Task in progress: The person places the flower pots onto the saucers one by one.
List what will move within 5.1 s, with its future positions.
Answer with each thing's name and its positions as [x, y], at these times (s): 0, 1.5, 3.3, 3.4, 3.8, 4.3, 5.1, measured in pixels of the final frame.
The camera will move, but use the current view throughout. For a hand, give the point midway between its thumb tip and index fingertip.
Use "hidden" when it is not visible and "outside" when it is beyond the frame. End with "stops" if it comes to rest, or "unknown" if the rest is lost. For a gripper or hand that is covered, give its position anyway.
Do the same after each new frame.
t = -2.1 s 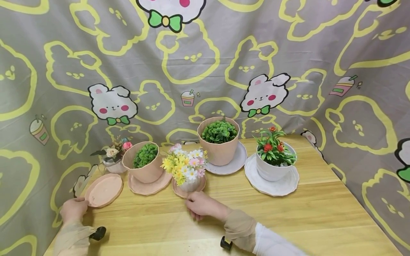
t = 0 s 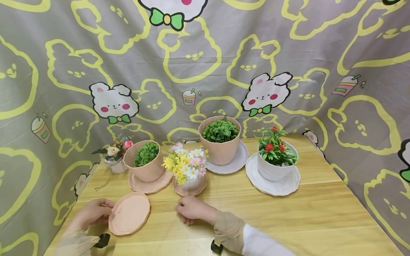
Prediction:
left hand: [112, 213] [104, 191] [109, 160] unknown
right hand: [177, 214] [153, 214] stops

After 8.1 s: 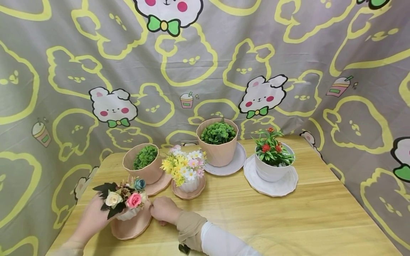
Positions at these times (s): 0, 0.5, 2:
small white pot of roses: [125, 201] [125, 206] [127, 211]
left hand: [120, 199] [120, 205] [125, 215]

